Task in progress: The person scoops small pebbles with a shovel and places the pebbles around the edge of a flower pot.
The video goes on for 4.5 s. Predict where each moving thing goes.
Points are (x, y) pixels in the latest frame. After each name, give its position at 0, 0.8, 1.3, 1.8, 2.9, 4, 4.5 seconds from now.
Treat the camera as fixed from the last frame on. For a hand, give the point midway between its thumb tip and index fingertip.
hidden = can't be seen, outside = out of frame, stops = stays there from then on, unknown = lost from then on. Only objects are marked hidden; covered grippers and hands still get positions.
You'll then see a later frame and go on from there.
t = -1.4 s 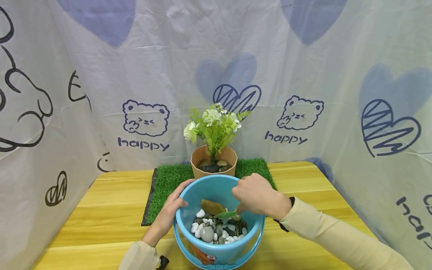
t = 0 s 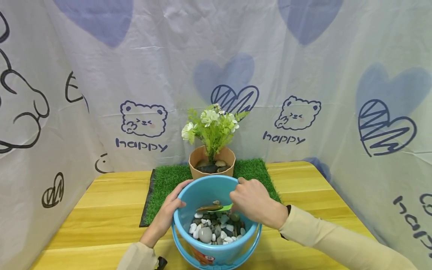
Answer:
green shovel with yellow handle: (225, 208) (219, 207) (217, 206) (221, 207) (219, 207) (217, 200) (217, 200)
large flat brown stone: (209, 208) (205, 205) (202, 204) (202, 204) (202, 207) (197, 204) (196, 202)
right hand: (234, 206) (228, 202) (227, 202) (230, 203) (228, 204) (224, 194) (224, 195)

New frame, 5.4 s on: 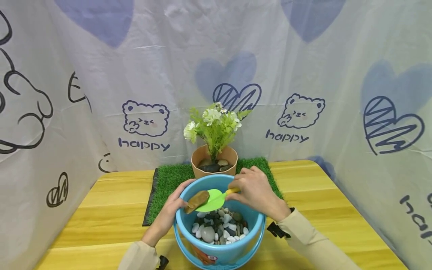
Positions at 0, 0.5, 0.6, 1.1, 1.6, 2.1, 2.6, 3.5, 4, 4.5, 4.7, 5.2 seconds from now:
green shovel with yellow handle: (219, 198) (220, 196) (220, 196) (225, 194) (236, 182) (243, 169) (248, 165) (246, 158) (245, 159) (244, 162) stops
large flat brown stone: (197, 201) (198, 198) (199, 198) (203, 195) (213, 182) (222, 167) stops
right hand: (225, 193) (226, 191) (226, 191) (232, 189) (241, 180) (248, 168) (255, 165) (250, 159) (249, 161) (248, 163) stops

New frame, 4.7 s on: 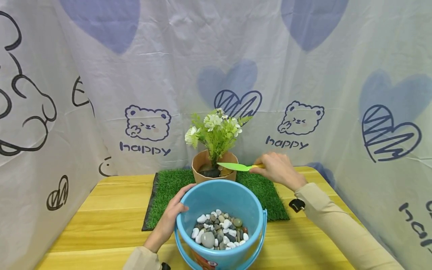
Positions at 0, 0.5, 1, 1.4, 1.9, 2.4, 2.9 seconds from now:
green shovel with yellow handle: (244, 168) (243, 168) (249, 166) (255, 170) (262, 178) (272, 196) (275, 209)
right hand: (247, 169) (248, 171) (253, 170) (257, 175) (265, 186) (270, 202) (271, 215)

